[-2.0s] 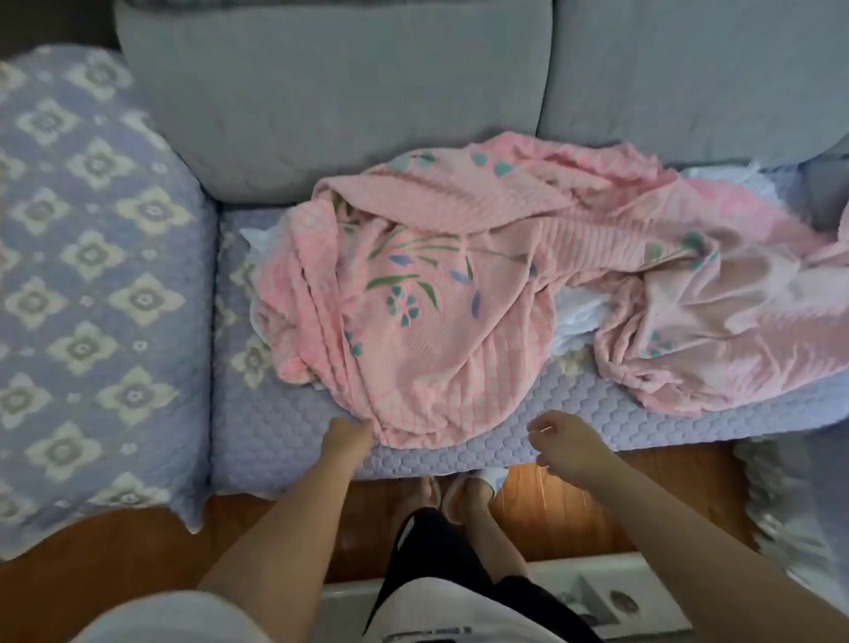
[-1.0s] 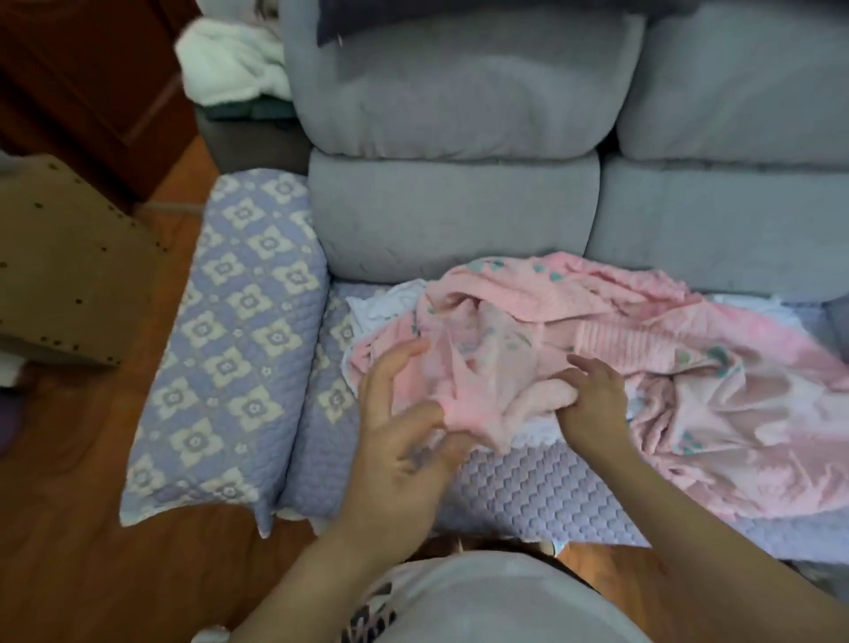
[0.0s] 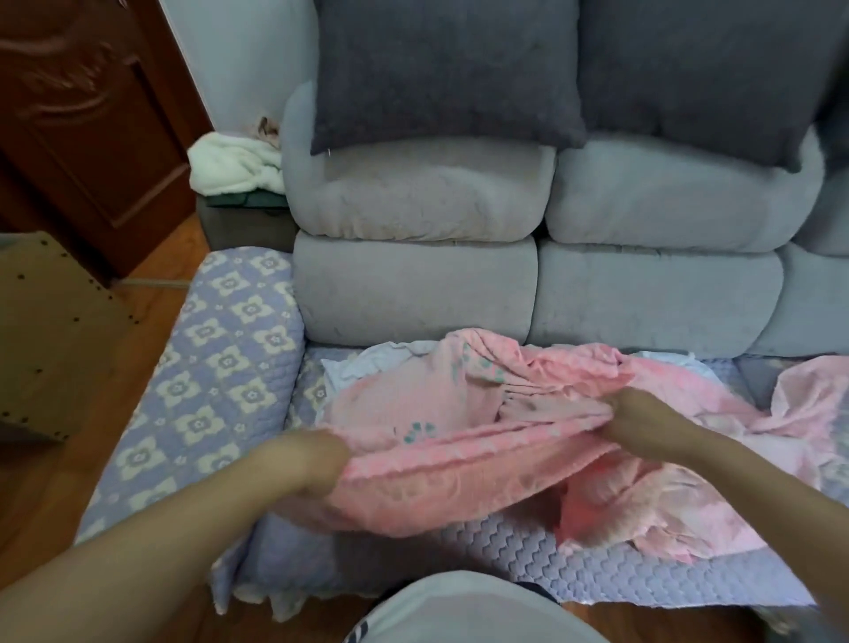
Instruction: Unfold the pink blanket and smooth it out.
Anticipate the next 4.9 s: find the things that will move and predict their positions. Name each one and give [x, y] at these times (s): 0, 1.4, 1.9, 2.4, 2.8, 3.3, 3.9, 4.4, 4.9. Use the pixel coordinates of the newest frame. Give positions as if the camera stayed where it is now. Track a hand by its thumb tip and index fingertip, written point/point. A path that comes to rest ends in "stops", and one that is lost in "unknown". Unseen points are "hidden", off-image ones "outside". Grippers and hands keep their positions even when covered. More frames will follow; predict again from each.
pink floral blanket: [544, 431] [565, 239] [478, 293] [428, 324] [454, 361] [444, 366] [445, 364] [391, 371] [427, 392]
right hand: [607, 425]/[607, 435] outside unknown

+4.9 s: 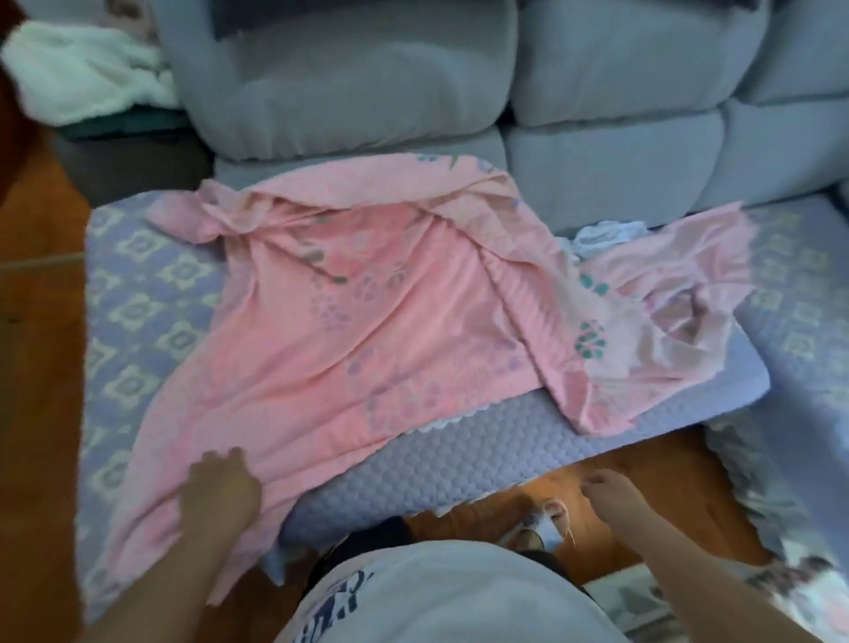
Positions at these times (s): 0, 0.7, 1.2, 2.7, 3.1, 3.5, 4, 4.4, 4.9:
pink floral blanket: [424, 318] [521, 301] [563, 310] [667, 267] [634, 237] [711, 244] [649, 255] [726, 281] [806, 298]
left hand: [244, 480]/[231, 471] [650, 438]/[644, 433] [636, 415]/[628, 415] outside outside outside outside outside unknown
right hand: [586, 491]/[583, 490] [793, 448]/[787, 446] [769, 421]/[760, 429] outside outside outside outside outside outside

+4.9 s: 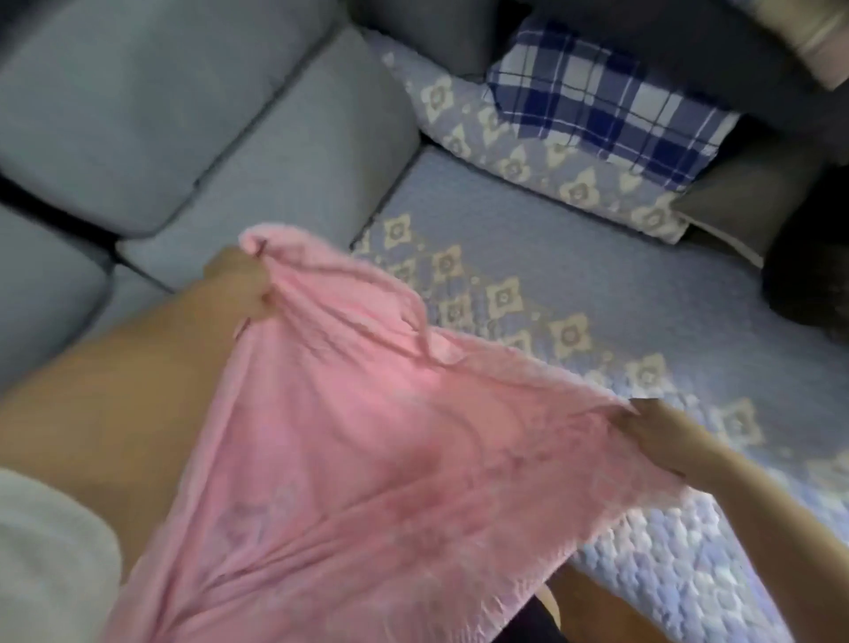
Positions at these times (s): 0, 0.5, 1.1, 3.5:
pink floral blanket: [358, 477] [444, 329] [416, 406] outside
right hand: [614, 409]/[621, 433] [655, 381]/[698, 371] [711, 397]/[705, 394] unknown

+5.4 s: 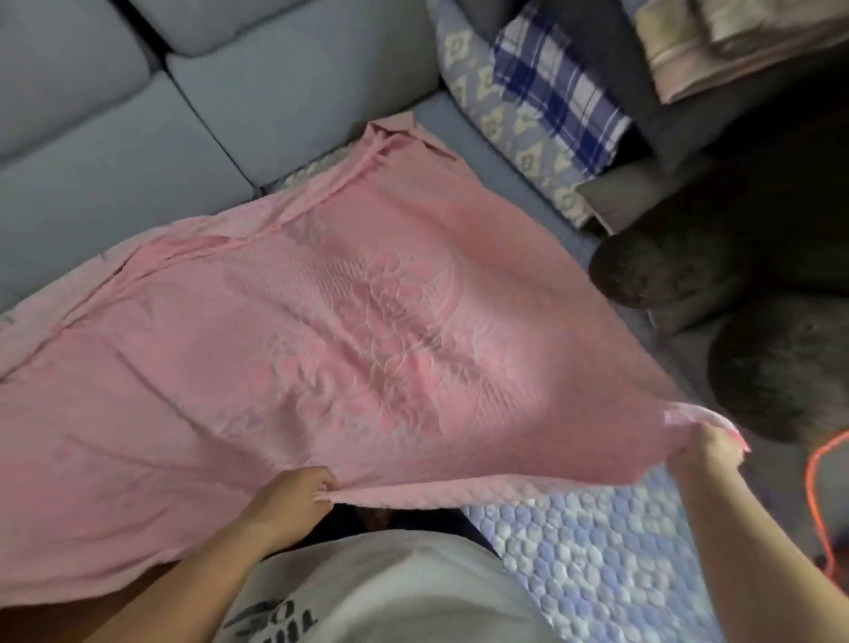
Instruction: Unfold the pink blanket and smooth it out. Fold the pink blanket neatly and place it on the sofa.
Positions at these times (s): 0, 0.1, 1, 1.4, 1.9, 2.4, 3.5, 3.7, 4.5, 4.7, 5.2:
pink floral blanket: [312, 378] [302, 377] outside outside outside outside outside outside outside outside outside
left hand: [326, 502]/[334, 501] [313, 510]/[317, 504] [116, 448]/[130, 427] [3, 524]/[9, 516] outside outside outside outside outside outside outside

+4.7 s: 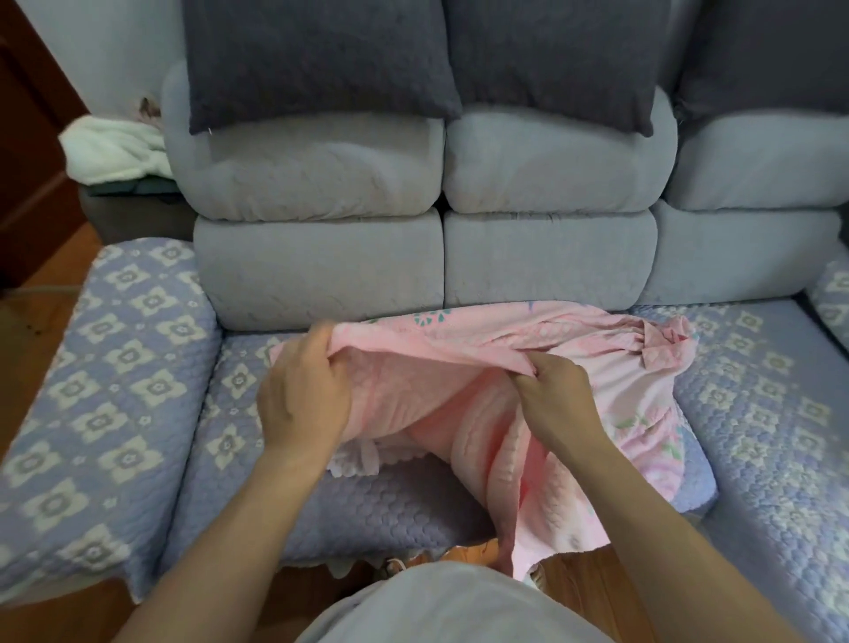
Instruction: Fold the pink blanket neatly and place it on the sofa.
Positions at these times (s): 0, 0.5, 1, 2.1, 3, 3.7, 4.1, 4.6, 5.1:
pink floral blanket: [504, 404] [493, 421] [505, 391] [511, 391] [508, 401] [582, 413] [576, 395] [556, 382] [557, 364]
left hand: [326, 356]/[337, 328] [337, 385]/[325, 399] [433, 411]/[437, 399] [450, 448]/[462, 436] [448, 436]/[460, 442] [574, 252]/[606, 269] [657, 183]/[693, 193] [621, 168]/[655, 173] [603, 121]/[643, 121]
right hand: [522, 367]/[528, 392] [638, 380]/[644, 400] [429, 390]/[442, 407] [456, 424]/[442, 408] [462, 460]/[434, 439] [629, 376]/[621, 376] [615, 368]/[640, 388] [647, 373]/[644, 393] [661, 373]/[644, 396]

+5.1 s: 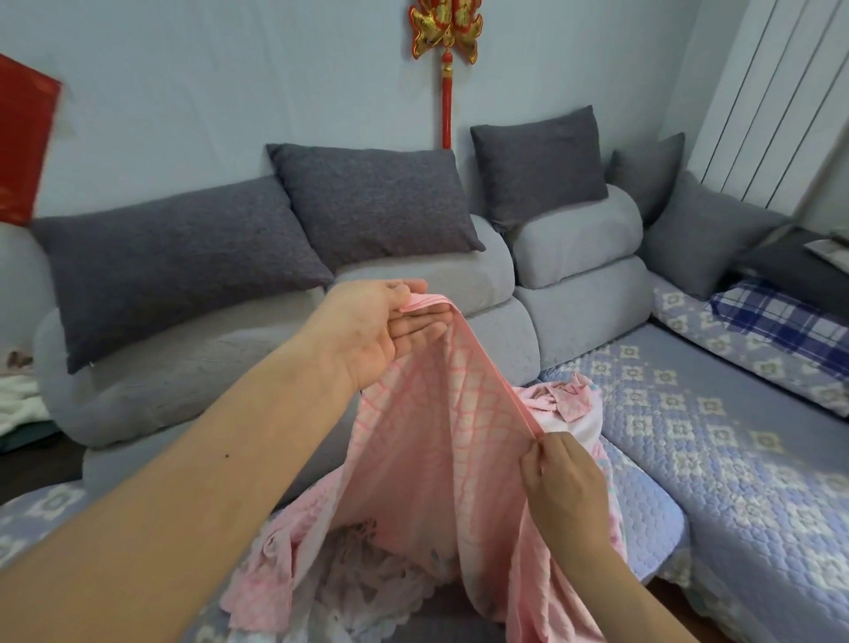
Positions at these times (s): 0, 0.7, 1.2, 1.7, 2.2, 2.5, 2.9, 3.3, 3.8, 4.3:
left hand: [406, 296]/[430, 289] [372, 282]/[395, 271] [375, 287]/[397, 278] [393, 281]/[415, 273] [362, 300]/[382, 291] [381, 296]/[402, 286] [388, 302]/[410, 295] [376, 281]/[398, 273] [398, 279]/[420, 272] [341, 317]/[358, 320]
right hand: [547, 445]/[545, 470] [510, 518]/[509, 518] [490, 493]/[478, 444] [516, 480]/[496, 472] [617, 518]/[592, 500] [566, 481]/[557, 482] [518, 434]/[513, 415] [583, 513]/[557, 483] [476, 445]/[489, 457] [582, 433]/[556, 422]

